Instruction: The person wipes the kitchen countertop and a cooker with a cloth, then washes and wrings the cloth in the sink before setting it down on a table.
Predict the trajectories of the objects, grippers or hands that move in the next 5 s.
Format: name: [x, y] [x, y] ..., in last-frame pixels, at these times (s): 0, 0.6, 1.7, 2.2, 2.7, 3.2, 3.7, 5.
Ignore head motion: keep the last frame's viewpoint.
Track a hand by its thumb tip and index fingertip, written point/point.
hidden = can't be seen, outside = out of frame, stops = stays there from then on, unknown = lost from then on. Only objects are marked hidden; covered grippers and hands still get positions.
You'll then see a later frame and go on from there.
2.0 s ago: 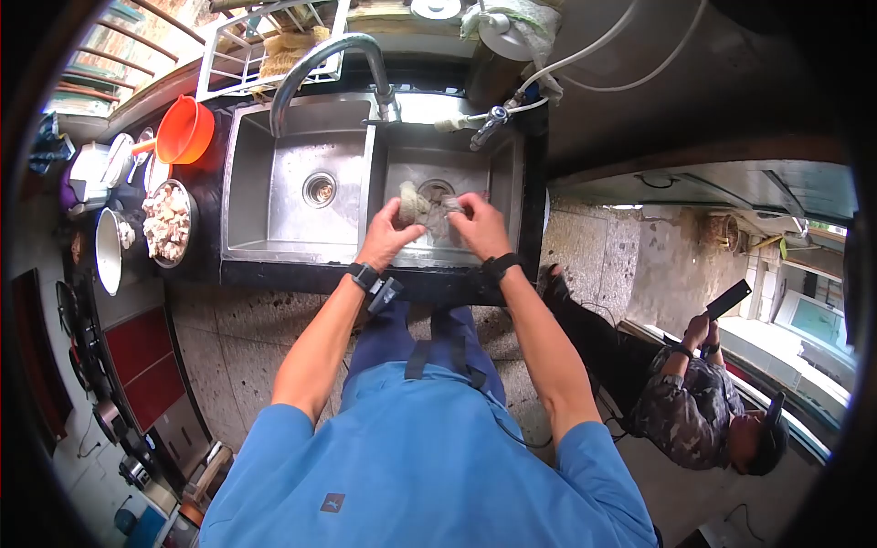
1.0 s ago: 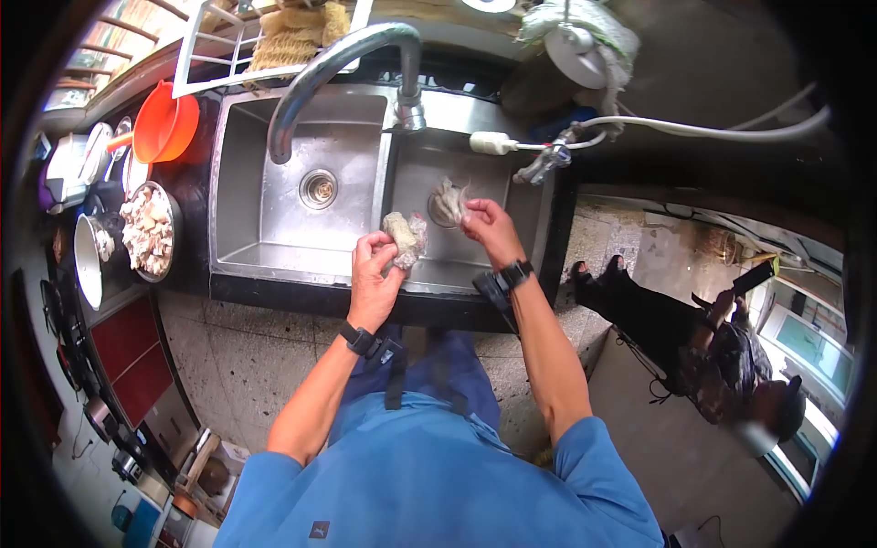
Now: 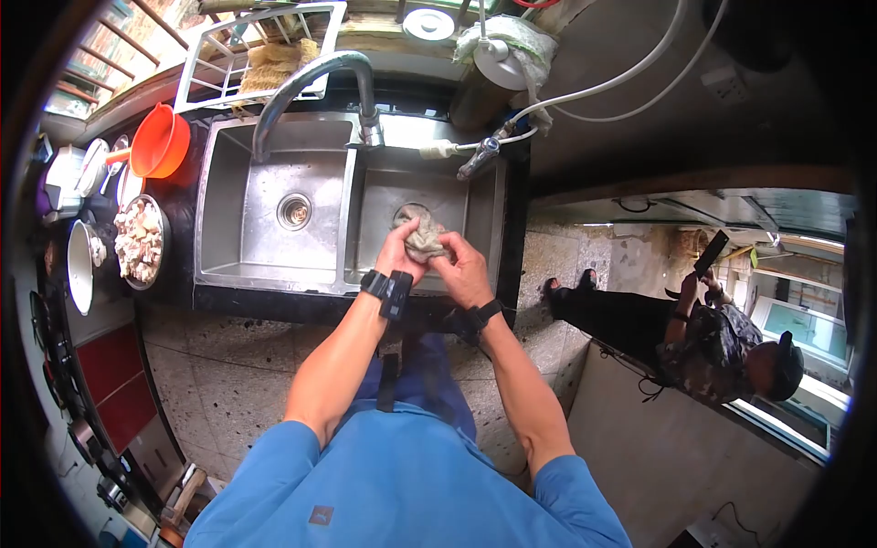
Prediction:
grey-white cleaning cloth: [423, 237] [415, 204] [439, 191] [432, 191] [431, 198] [432, 196] [436, 204] [429, 194]
small chrome tap lever: [486, 151] [491, 158] [499, 166] stops
left hand: [415, 214]/[433, 216] [419, 182]/[432, 184] [429, 185]/[449, 178] [429, 198]/[439, 191] [429, 189]/[441, 183] [417, 191]/[429, 191] [426, 186]/[438, 186] [431, 182]/[439, 178]
right hand: [434, 253]/[438, 239] [478, 170]/[492, 156] [440, 185]/[439, 181] [428, 190]/[435, 190] [435, 175]/[440, 173] [418, 190]/[429, 187] [432, 175]/[439, 174] [429, 168]/[436, 169]

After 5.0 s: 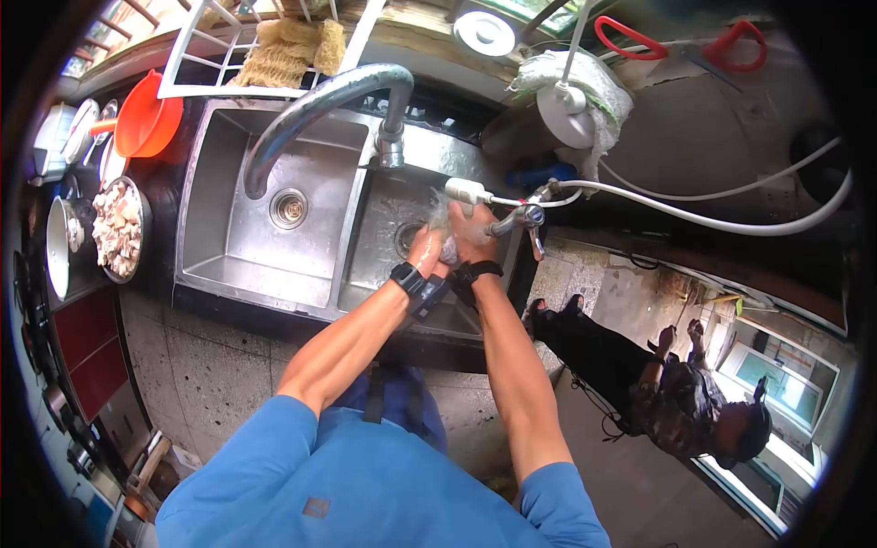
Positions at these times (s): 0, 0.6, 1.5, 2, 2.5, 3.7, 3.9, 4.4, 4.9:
grey-white cleaning cloth: [444, 230] [449, 230] [435, 227] [470, 235] [435, 242] [446, 285] [447, 280] [451, 290] [466, 257]
left hand: [448, 215]/[457, 210] [423, 196]/[450, 204] [415, 213]/[411, 211] [463, 251]/[465, 203] [453, 242]/[450, 221] [450, 299]/[456, 285] [456, 309]/[465, 297] [451, 296]/[456, 281] [458, 261]/[459, 252]
right hand: [451, 205]/[457, 204] [468, 213]/[467, 211] [462, 210]/[461, 208] [480, 235]/[477, 222] [520, 264]/[515, 251] [465, 321]/[466, 286] [472, 311]/[448, 289] [465, 296]/[471, 287] [466, 313]/[484, 278]

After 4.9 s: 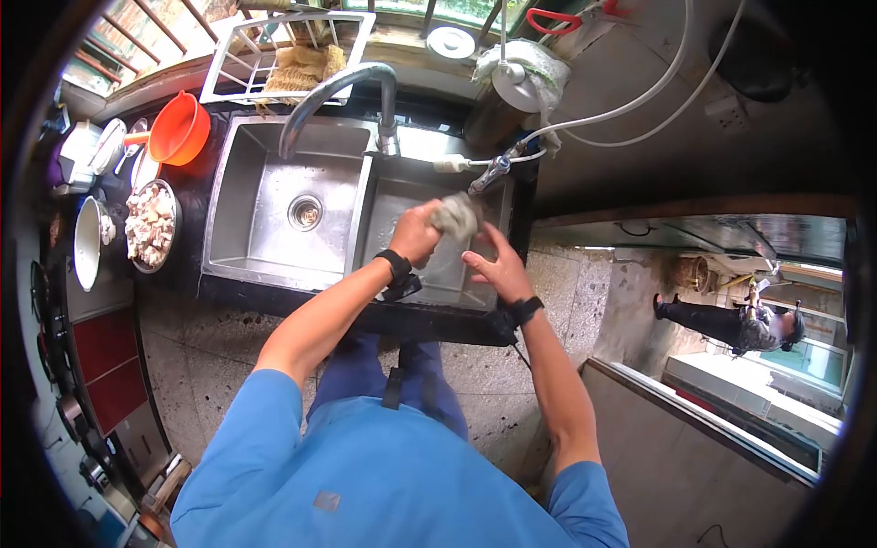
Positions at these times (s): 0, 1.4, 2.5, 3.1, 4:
grey-white cleaning cloth: [456, 216] [424, 228] [418, 216] [423, 216] [420, 225]
left hand: [450, 220]/[449, 212] [404, 196]/[412, 212] [431, 218]/[435, 222] [432, 206]/[429, 223] [437, 224]/[435, 228]
right hand: [460, 260]/[474, 235] [451, 256]/[447, 247] [445, 253]/[452, 239] [436, 269]/[442, 249] [425, 270]/[436, 256]

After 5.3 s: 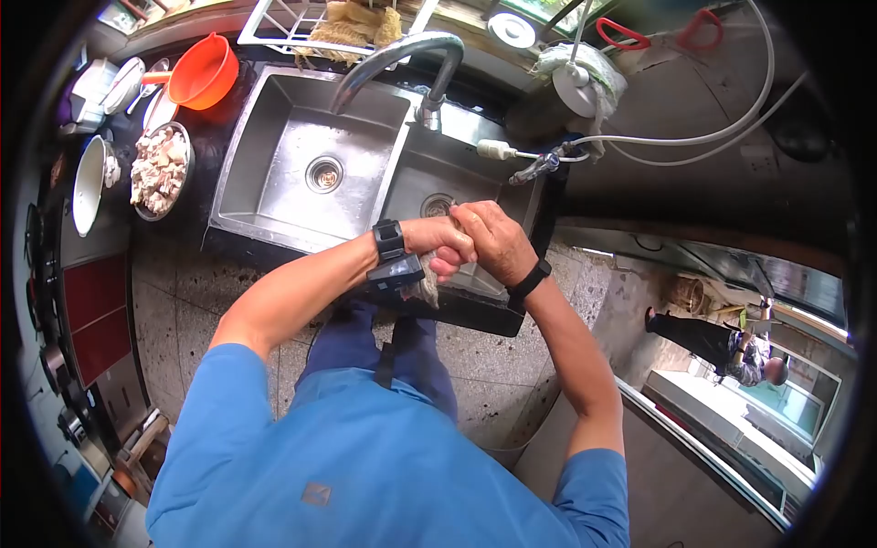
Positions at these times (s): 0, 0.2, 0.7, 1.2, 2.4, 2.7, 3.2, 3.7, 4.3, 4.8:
grey-white cleaning cloth: [436, 267] [467, 229] [473, 241] [440, 254] [454, 233] [465, 228] [490, 236] [492, 233] [373, 372] [312, 474]
left hand: [474, 251]/[462, 252] [475, 252]/[458, 251] [466, 243]/[473, 231] [475, 237]/[468, 239] [460, 216]/[458, 213] [469, 203]/[464, 201] [491, 217]/[476, 216] [487, 228]/[472, 224] [391, 417]/[372, 405] [328, 503]/[323, 491]
right hand: [469, 231]/[459, 211] [477, 229]/[476, 219] [464, 250]/[471, 237] [480, 244]/[479, 208] [437, 236]/[446, 253] [464, 238]/[471, 257] [522, 263]/[527, 278] [526, 251]/[520, 271] [387, 373]/[383, 364] [314, 494]/[310, 493]

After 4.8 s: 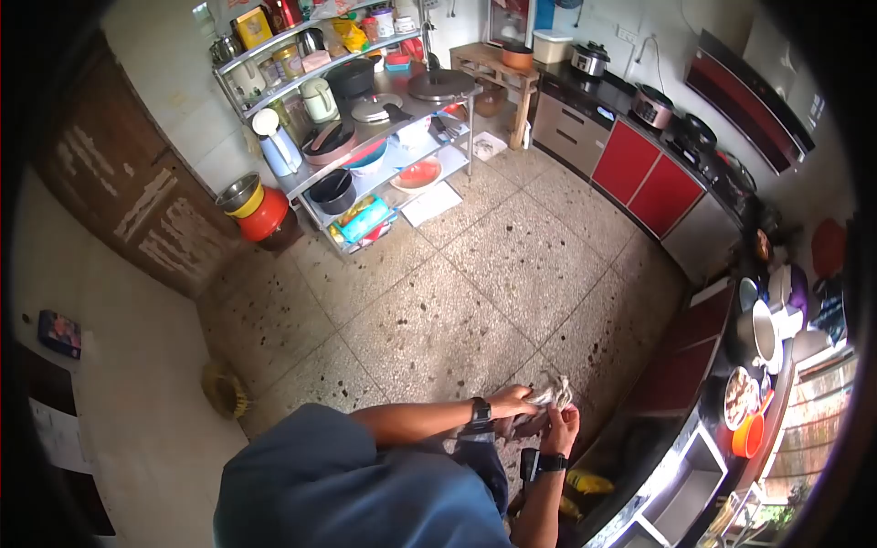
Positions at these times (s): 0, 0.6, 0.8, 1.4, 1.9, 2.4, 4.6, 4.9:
grey-white cleaning cloth: [548, 397] [510, 305] [463, 261] [397, 168] [399, 161] [399, 161] [399, 161] hidden
left hand: [536, 409]/[539, 404] [507, 289]/[505, 282] [459, 237]/[457, 230] [404, 163]/[388, 171] [413, 181]/[413, 189] [408, 204]/[405, 208] [458, 146]/[460, 149] [494, 142]/[493, 145]
right hand: [555, 405]/[561, 402] [534, 282]/[535, 279] [533, 259]/[533, 258] [535, 268]/[535, 271] [539, 254]/[537, 256] [523, 304]/[520, 304] [562, 227]/[558, 231] [609, 167]/[605, 171]

